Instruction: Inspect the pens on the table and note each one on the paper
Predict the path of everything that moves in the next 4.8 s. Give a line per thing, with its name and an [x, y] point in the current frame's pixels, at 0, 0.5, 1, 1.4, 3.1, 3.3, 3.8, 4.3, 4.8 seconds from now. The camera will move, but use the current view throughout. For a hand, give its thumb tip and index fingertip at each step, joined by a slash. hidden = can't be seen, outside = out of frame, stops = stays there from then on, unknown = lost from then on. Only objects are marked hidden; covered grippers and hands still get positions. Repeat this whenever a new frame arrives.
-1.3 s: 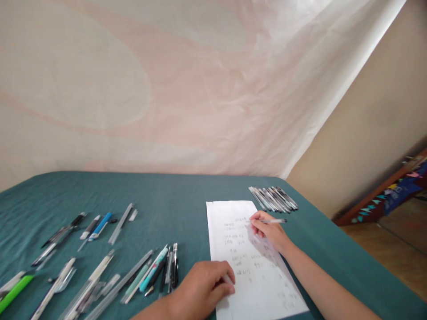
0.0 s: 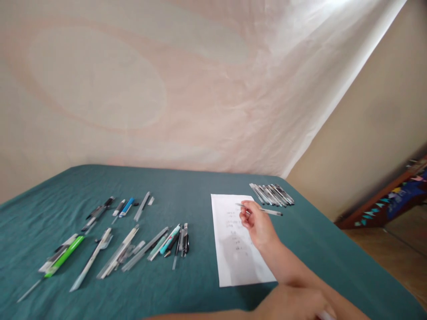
clear pen with black end plug: [262, 210] [266, 203] [263, 208] [265, 208] [276, 205] [272, 206] [269, 206] stops
clear pen cap: [325, 316] [262, 292] [218, 275] hidden hidden [218, 275] [219, 276] [217, 270] [215, 269]
right hand: [246, 203]/[246, 204] [253, 200]/[252, 204] [251, 204]/[250, 203] [251, 209]/[252, 211] [260, 202]/[260, 205] [258, 203]/[257, 205] [256, 204]/[256, 207] [255, 203]/[255, 206] [253, 206]/[252, 209]

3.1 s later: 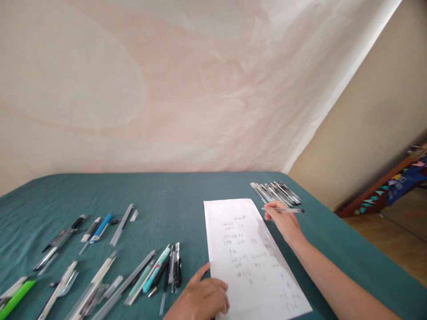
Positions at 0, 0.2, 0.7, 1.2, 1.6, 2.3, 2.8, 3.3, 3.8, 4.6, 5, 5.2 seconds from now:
clear pen with black end plug: [284, 210] [280, 212] [277, 212] [277, 212] [275, 215] [263, 220] [261, 220] stops
clear pen cap: hidden [221, 316] [222, 315] [220, 310] [218, 307] stops
right hand: [265, 208]/[265, 210] [263, 209]/[262, 211] [261, 211]/[261, 214] [260, 209]/[260, 212] [258, 214]/[257, 216] [249, 221]/[248, 223] stops

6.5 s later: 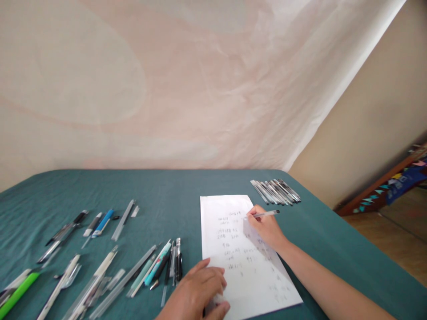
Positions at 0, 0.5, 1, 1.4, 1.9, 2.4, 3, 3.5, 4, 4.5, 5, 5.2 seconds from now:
clear pen with black end plug: [262, 214] [261, 214] [261, 214] [262, 214] [262, 213] [262, 214] [264, 214] [251, 241] [235, 257] [230, 260] stops
clear pen cap: [218, 299] [218, 299] [218, 298] [218, 299] [218, 298] [218, 299] [212, 303] [209, 259] [209, 271] [213, 267] stops
left hand: [223, 309]/[229, 297] [223, 310]/[228, 298] [223, 309]/[228, 298] [224, 308]/[228, 299] [223, 310]/[228, 299] [224, 309]/[228, 299] [226, 304]/[229, 298] [212, 258]/[220, 267] [221, 275]/[222, 287] [216, 271]/[223, 273] [213, 269]/[218, 278] [214, 272]/[219, 280]
right hand: [250, 215]/[250, 220] [250, 215]/[251, 219] [250, 216]/[251, 220] [251, 216]/[251, 221] [251, 216]/[251, 220] [252, 215]/[251, 219] [251, 215]/[251, 219] [239, 245]/[236, 247] [230, 269]/[227, 261] [235, 260]/[235, 258] [232, 263]/[231, 262] [233, 266]/[231, 264]

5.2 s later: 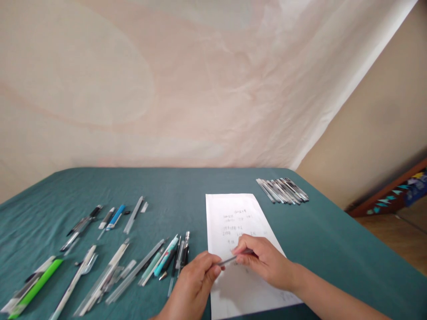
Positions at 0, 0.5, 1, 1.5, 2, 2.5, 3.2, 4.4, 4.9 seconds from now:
clear pen with black end plug: [234, 258] [246, 221] [273, 191] hidden hidden hidden hidden hidden hidden
clear pen cap: [222, 263] [231, 219] hidden hidden hidden hidden hidden hidden hidden
thin black ink refill: [173, 270] [173, 270] [173, 270] [173, 270] [173, 270] [173, 270] [173, 270] [197, 268] [201, 282]
clear pen barrel with gray grip: [179, 255] [179, 255] [179, 255] [179, 255] [179, 255] [179, 255] [179, 255] hidden [201, 258]
black pen with silver top: [185, 250] [185, 250] [185, 250] [185, 250] [185, 250] [185, 250] [204, 251] stops
left hand: [220, 266]/[224, 274] [216, 260]/[216, 243] [216, 276]/[227, 279] [232, 305]/[237, 305] [231, 304]/[236, 309] [169, 261]/[168, 270] [194, 256]/[202, 253] [196, 253]/[194, 259] [197, 264]/[197, 274]
right hand: [238, 261]/[237, 259] [256, 222]/[252, 223] [273, 192]/[273, 195] [266, 194]/[268, 193] stops

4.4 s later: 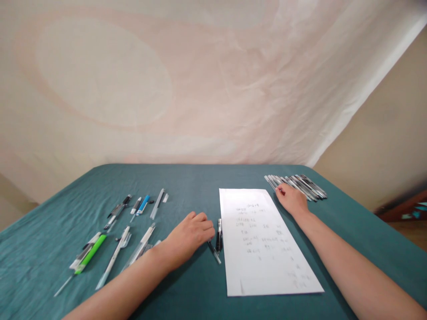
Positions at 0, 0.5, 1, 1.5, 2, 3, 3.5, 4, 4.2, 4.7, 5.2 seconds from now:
thin black ink refill: [213, 250] [217, 261] [217, 266] [206, 258] [229, 234] [238, 229] [242, 227] stops
clear pen barrel with gray grip: hidden [216, 242] [208, 230] [200, 217] [201, 214] [211, 225] [212, 222] [211, 233] [211, 233] [210, 225] [210, 224]
left hand: [211, 238]/[210, 242] [213, 246]/[213, 255] [217, 249]/[217, 254] [206, 208]/[207, 216] [208, 213]/[205, 212] [217, 225]/[218, 225] [211, 216]/[221, 214] [218, 227]/[222, 227] [216, 224]/[220, 226] [212, 216]/[215, 219] [216, 226]/[221, 223]
right hand: [279, 190]/[279, 191] [279, 190]/[279, 191] [280, 188]/[280, 189] [215, 271]/[217, 262] [239, 239]/[234, 240] [246, 234]/[237, 231] [245, 230]/[240, 228] [250, 226]/[244, 223] stops

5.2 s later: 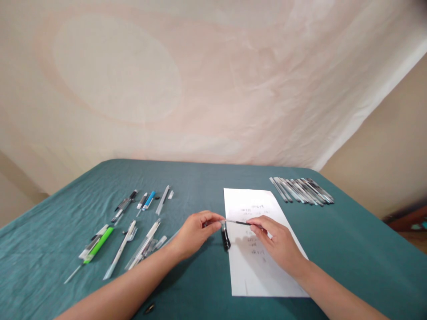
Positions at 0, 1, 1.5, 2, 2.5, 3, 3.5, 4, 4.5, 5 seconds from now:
thin black ink refill: [247, 224] [233, 239] [235, 232] [234, 232] [246, 217] [244, 222] [245, 220] [244, 223] stops
clear pen barrel with gray grip: [215, 222] [227, 239] [241, 234] [242, 234] [254, 220] [251, 223] [252, 222] [251, 225] stops
small metal pen tip cone: [150, 308] [150, 308] [150, 308] [194, 248] [221, 211] [224, 217] [216, 211] [219, 213] [223, 217] [226, 222]
left hand: [222, 224]/[226, 222] [231, 243]/[233, 242] [177, 269]/[180, 269] unknown
right hand: [255, 228]/[248, 225] [241, 242]/[233, 238] [246, 236]/[240, 235] [246, 235]/[240, 233] [258, 223]/[253, 220] [256, 225]/[251, 223] [257, 224]/[251, 222] [255, 227]/[249, 225] [254, 229]/[248, 226] [254, 231]/[247, 226]

